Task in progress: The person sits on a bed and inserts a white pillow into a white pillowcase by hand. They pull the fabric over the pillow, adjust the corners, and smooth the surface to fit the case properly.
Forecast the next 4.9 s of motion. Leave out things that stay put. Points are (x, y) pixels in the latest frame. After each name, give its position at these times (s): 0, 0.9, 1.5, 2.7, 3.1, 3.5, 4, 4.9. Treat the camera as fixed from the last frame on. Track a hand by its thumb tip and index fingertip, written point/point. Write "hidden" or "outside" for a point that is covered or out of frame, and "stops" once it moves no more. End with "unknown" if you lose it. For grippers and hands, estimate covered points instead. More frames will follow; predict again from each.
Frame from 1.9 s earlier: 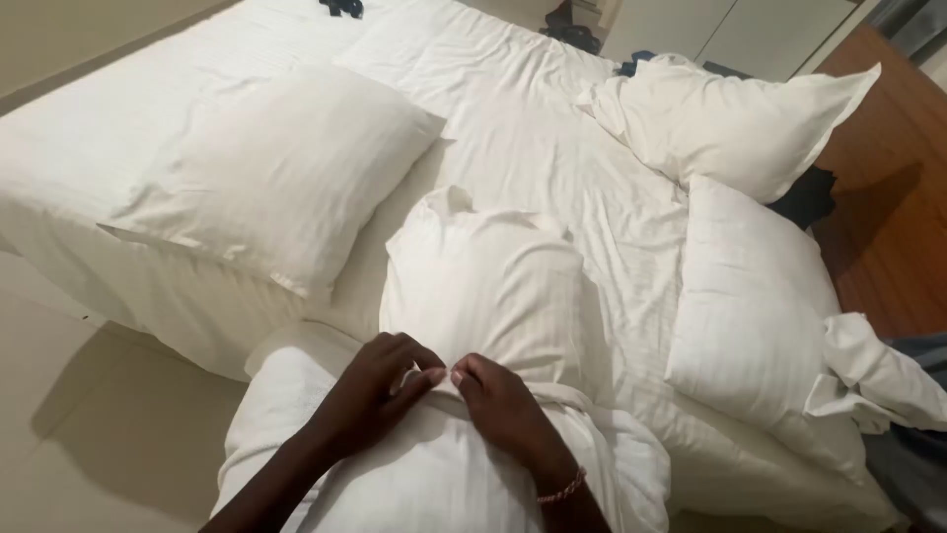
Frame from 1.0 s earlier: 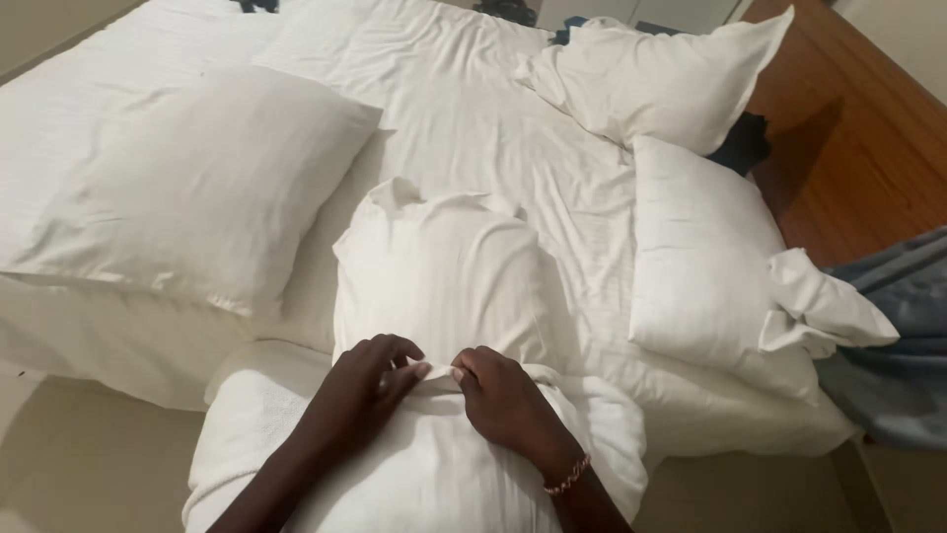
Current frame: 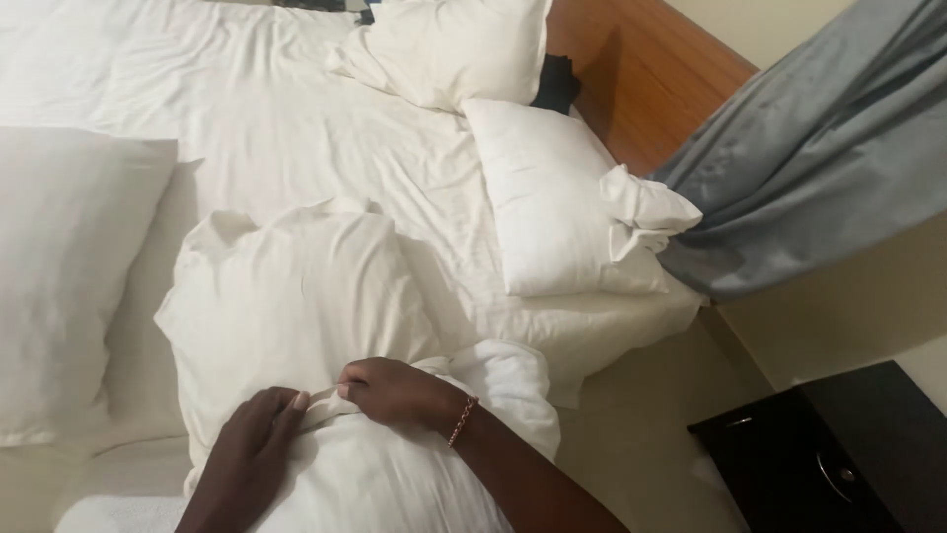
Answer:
white pillow: (363, 477) (368, 476) (382, 467) (393, 459) (403, 457) (403, 456) (404, 462) (312, 447)
left hand: (304, 398)/(302, 411) (323, 393)/(320, 400) (362, 406)/(368, 394) (386, 362)/(387, 376) (419, 367)/(409, 357) (405, 359)/(404, 360) (419, 359)/(405, 367) (441, 379)/(434, 353)
right hand: (341, 390)/(347, 399) (379, 389)/(377, 392) (378, 383)/(387, 389) (418, 373)/(418, 363) (443, 361)/(432, 357) (444, 370)/(437, 354) (438, 366)/(442, 354) (456, 380)/(445, 380)

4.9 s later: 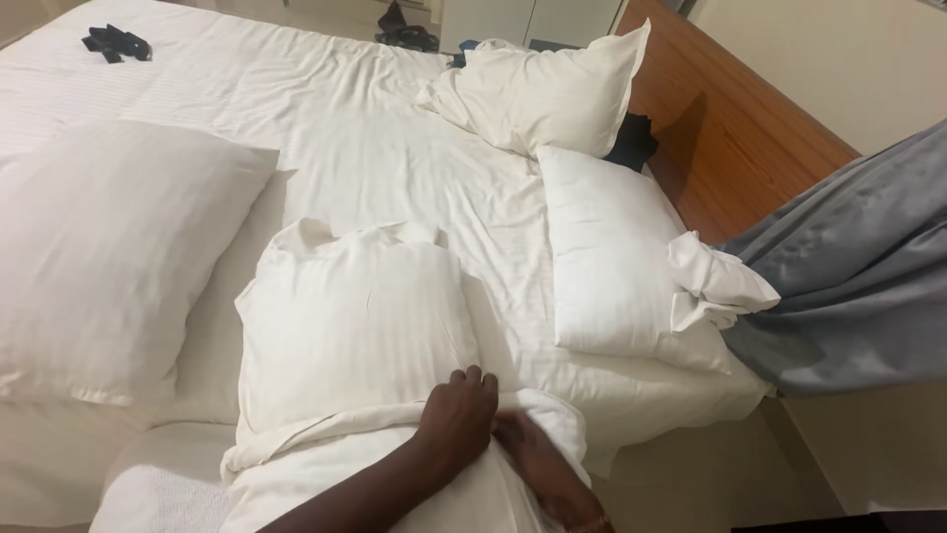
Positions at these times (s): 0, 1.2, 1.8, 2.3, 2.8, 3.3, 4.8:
cream-white striped pillowcase: (355, 335) (360, 336) (361, 328) (358, 327) (374, 331) (364, 328) (355, 333)
white pillow: (348, 466) (320, 482) (404, 497) (401, 500) (391, 479) (380, 473) (370, 435)
left hand: (481, 423)/(479, 395) (494, 427)/(481, 425) (454, 430)/(447, 417) (450, 407)/(440, 414) (354, 321)/(341, 322) (340, 299)/(336, 308) (244, 326)/(250, 325)
right hand: (497, 427)/(485, 425) (471, 512)/(477, 473) (489, 428)/(487, 441) (473, 426)/(465, 421) (433, 329)/(439, 329) (397, 293)/(389, 270) (430, 287)/(443, 272)

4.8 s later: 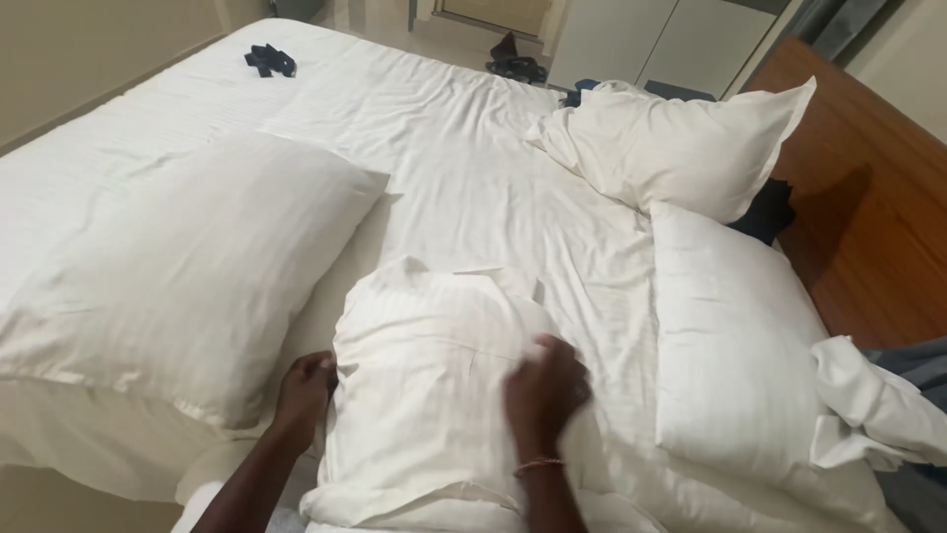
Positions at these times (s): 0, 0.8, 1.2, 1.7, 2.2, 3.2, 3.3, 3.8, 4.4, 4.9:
cream-white striped pillowcase: (436, 392) (445, 396) (449, 391) (425, 380) (421, 380) (427, 386) (430, 388) (433, 392) (450, 393) (434, 396)
white pillow: (436, 518) (448, 519) (428, 520) (441, 521) (445, 520) (466, 528) (466, 526) (466, 528) (432, 522) (415, 528)
left hand: (328, 360)/(333, 356) (323, 431)/(325, 428) (389, 355)/(394, 339) (501, 344)/(492, 348) (533, 347)/(523, 349) (542, 357)/(530, 359) (550, 372)/(529, 368) (547, 409)/(528, 383) (374, 320)/(363, 326) (354, 330)/(347, 341)
right hand: (527, 361)/(544, 346) (567, 363)/(554, 384) (555, 368)/(556, 380) (553, 377)/(552, 386) (545, 386)/(544, 378) (551, 303)/(554, 328) (557, 301)/(563, 325) (562, 377)/(569, 396) (532, 354)/(547, 353) (488, 369)/(516, 357)

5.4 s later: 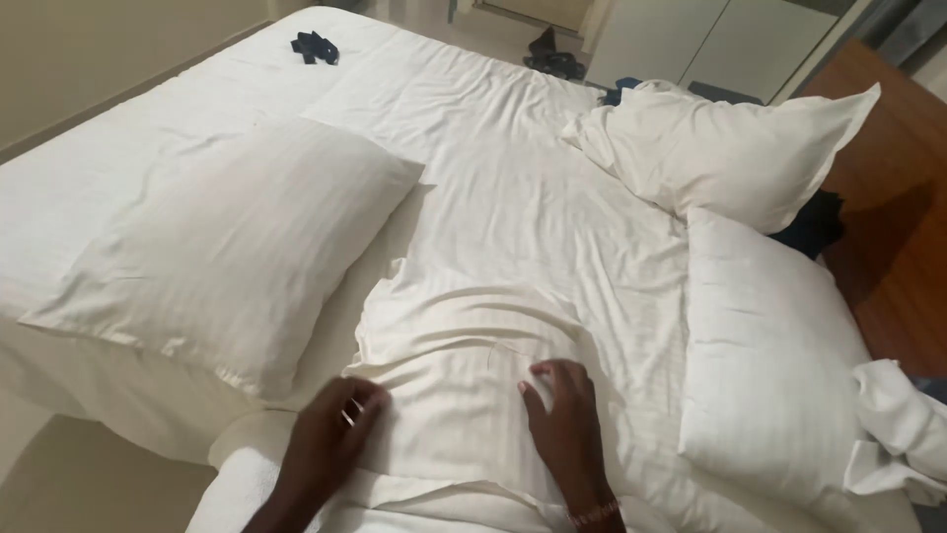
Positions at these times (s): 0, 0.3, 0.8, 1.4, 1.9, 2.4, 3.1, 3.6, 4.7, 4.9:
cream-white striped pillowcase: (462, 388) (467, 379) (457, 398) (466, 412) (465, 411) (466, 406) (467, 410) (466, 412) (454, 412) (458, 408)
white pillow: (436, 515) outside outside outside outside outside outside outside outside outside
left hand: (380, 401)/(377, 399) (394, 493)/(387, 469) (362, 507)/(362, 498) (383, 520)/(384, 513) (386, 506)/(380, 510) (383, 512)/(381, 508) (380, 524)/(367, 531) (384, 506)/(370, 518) (373, 503)/(368, 514) (405, 518)/(406, 503)
right hand: (524, 384)/(537, 370) (475, 481)/(480, 463) (418, 518)/(427, 516) (425, 505)/(427, 516) (408, 528)/(418, 532) (411, 522)/(424, 529) (412, 526)/outside outside outside (433, 511)/(441, 520)

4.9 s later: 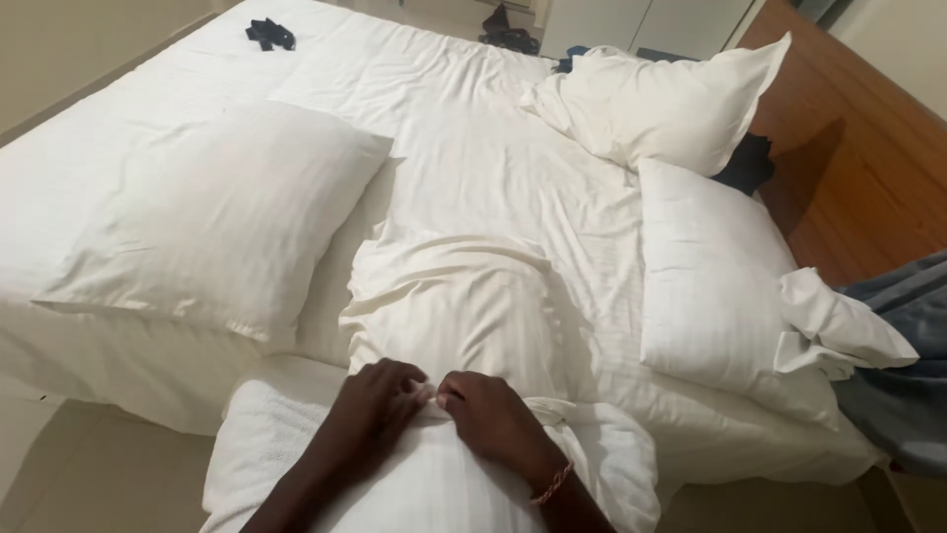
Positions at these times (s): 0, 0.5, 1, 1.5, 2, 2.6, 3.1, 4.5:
white pillow: (429, 480) (430, 478) (448, 483) (454, 484) (452, 483) (480, 505) (475, 488) (513, 501)
left hand: (417, 406)/(416, 397) (424, 390)/(412, 415) (449, 397)/(442, 408) (478, 393)/(461, 399) (479, 386)/(471, 397) (510, 401)/(502, 401) (504, 384)/(496, 399) (548, 408)/(544, 393)
right hand: (440, 398)/(447, 407) (455, 406)/(467, 410) (467, 396)/(474, 405) (494, 391)/(502, 405) (504, 407)/(516, 410) (529, 399)/(527, 408) (540, 413)/(542, 408) (568, 407)/(565, 404)

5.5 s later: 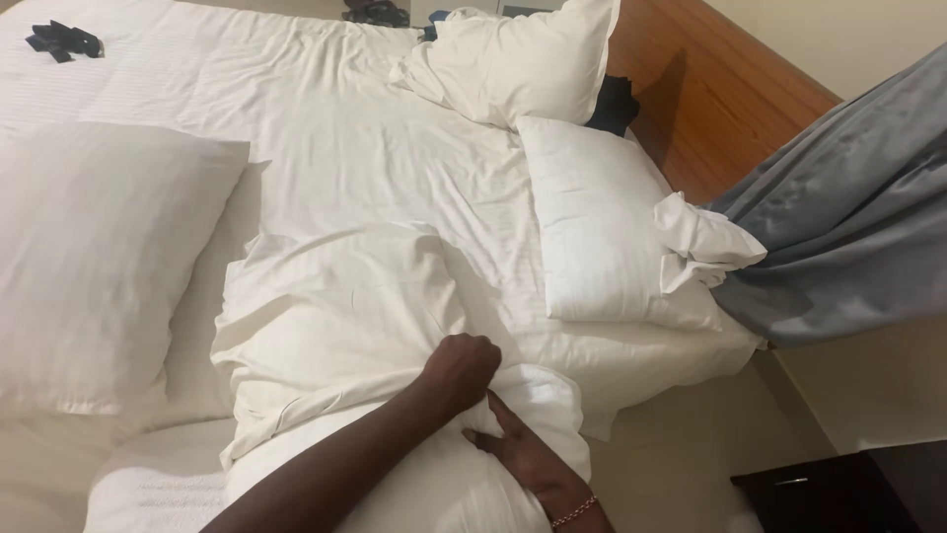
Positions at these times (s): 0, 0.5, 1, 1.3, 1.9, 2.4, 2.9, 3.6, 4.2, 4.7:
cream-white striped pillowcase: (340, 329) (353, 325) (357, 327) (352, 325) (360, 323) (353, 320) (352, 317) (358, 313) (366, 305) (366, 302)
white pillow: (414, 481) (425, 489) (431, 494) (419, 494) (422, 487) (414, 484) (404, 475) (383, 479) (399, 469) (384, 469)
left hand: (476, 378)/(472, 373) (489, 391)/(472, 390) (481, 408)/(466, 383) (470, 402)/(459, 400) (440, 393)/(430, 386) (432, 390)/(420, 397) (394, 404)/(390, 402) (361, 386)/(357, 394) (342, 387)/(344, 385) (327, 393)/(326, 386)
right hand: (472, 438)/(486, 394) (478, 410)/(471, 404) (480, 406)/(479, 382) (473, 408)/(473, 386) (475, 384)/(473, 384) (452, 395)/(445, 391) (439, 387)/(437, 385) (400, 385)/(407, 387) (399, 369)/(406, 379) (366, 378)/(374, 384)

